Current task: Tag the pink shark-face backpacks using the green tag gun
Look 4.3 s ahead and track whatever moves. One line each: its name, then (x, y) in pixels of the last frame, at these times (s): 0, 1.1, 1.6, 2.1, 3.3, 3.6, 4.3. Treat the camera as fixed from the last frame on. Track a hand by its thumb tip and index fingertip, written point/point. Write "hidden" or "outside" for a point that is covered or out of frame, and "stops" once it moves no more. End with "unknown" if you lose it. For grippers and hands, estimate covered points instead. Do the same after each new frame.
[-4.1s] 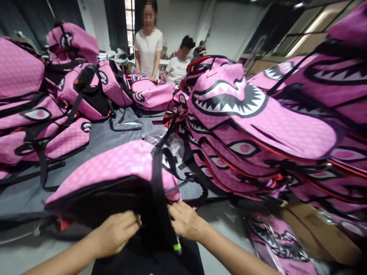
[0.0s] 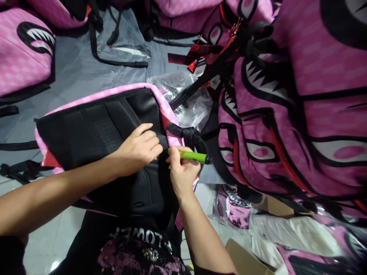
pink shark-face backpack: (115, 149) (119, 165) outside (145, 218) (155, 185) (154, 184) (150, 183)
green pen-shaped tag gun: (189, 155) (190, 158) outside (179, 202) (187, 169) (187, 167) (179, 165)
left hand: (160, 151)/(153, 151) (153, 153)/(148, 142) unknown
right hand: (172, 146)/(171, 151) (175, 152)/(173, 148) outside (162, 196)/(160, 180) (173, 168)/(169, 160) (175, 167)/(168, 159) (171, 164)/(165, 160)

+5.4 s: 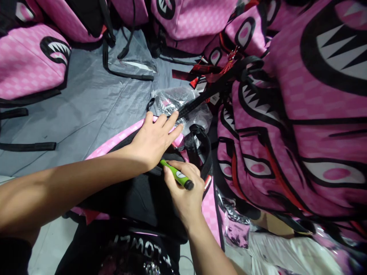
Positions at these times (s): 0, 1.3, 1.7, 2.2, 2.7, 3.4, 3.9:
pink shark-face backpack: (146, 187) (145, 185) (145, 185) (146, 184) (146, 184) (147, 193) (147, 195)
green pen-shaped tag gun: (177, 174) (179, 172) (182, 174) (181, 173) (182, 172) (180, 173) (161, 187)
left hand: (164, 142)/(182, 125) (164, 143)/(182, 125) (164, 143)/(181, 126) (164, 142)/(181, 125) (163, 143)/(181, 126) (162, 149)/(181, 127) (127, 164)/(162, 113)
right hand: (170, 168)/(169, 169) (171, 167)/(170, 164) (171, 168)/(170, 164) (172, 167)/(171, 164) (171, 167)/(169, 164) (171, 167)/(168, 165) (159, 183)/(154, 183)

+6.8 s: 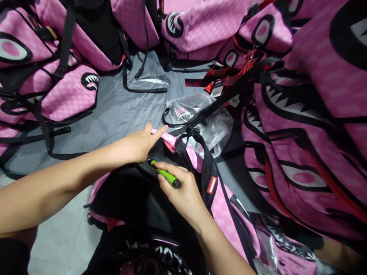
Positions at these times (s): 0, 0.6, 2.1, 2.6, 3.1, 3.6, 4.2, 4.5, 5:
pink shark-face backpack: (163, 197) (162, 198) (149, 198) (161, 195) (156, 192) (160, 198) (156, 197) (159, 188) (159, 181)
green pen-shaped tag gun: (165, 173) (163, 174) (164, 173) (216, 148) (235, 147) (267, 221) (177, 167) (162, 173) (164, 170)
small pink and black tag: hidden hidden hidden hidden (217, 148) (225, 186) (161, 163) hidden hidden
left hand: (142, 152)/(165, 128) (142, 152)/(166, 128) (143, 151)/(163, 127) (143, 153)/(165, 128) (144, 155)/(163, 127) (172, 167)/(179, 145) (135, 168)/(128, 144) (135, 166)/(130, 144) (135, 164)/(131, 143)
right hand: (161, 176)/(154, 166) (160, 174)/(154, 165) (160, 174)/(156, 168) (209, 150)/(208, 146) (223, 148)/(225, 152) (253, 192)/(237, 188) (179, 169)/(169, 164) (170, 170)/(163, 170) (169, 172)/(163, 170)

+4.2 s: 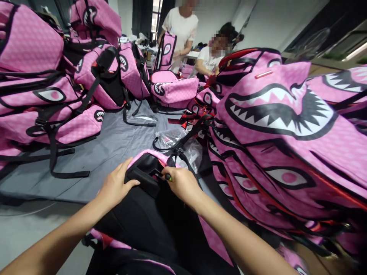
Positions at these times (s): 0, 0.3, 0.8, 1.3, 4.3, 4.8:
pink shark-face backpack: (149, 218) (151, 208) (151, 200) (150, 197) (234, 51) (234, 51)
pink shark-face backpack: (37, 95) (37, 95) (37, 95) (37, 95) (4, 101) (8, 96)
green pen-shaped tag gun: (167, 177) (156, 184) (157, 181) (146, 171) hidden hidden
left hand: (136, 179)/(131, 159) (135, 177)/(133, 160) (135, 176)/(133, 159) (134, 178)/(134, 160) (35, 109)/(19, 95) (20, 94)/(20, 92)
right hand: (169, 178)/(162, 175) (162, 180)/(156, 182) (162, 182)/(157, 182) (147, 173)/(140, 172) unknown

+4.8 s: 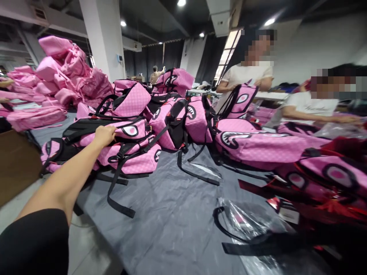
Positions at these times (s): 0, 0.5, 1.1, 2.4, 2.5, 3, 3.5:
pink shark-face backpack: (109, 131) hidden outside outside outside (166, 265) outside
green pen-shaped tag gun: hidden outside (160, 261) outside outside outside outside
left hand: (116, 132)/(115, 130) (86, 263)/(106, 265) outside (182, 215)/(175, 198) (182, 233)/(179, 213) (197, 272)/(196, 254) outside

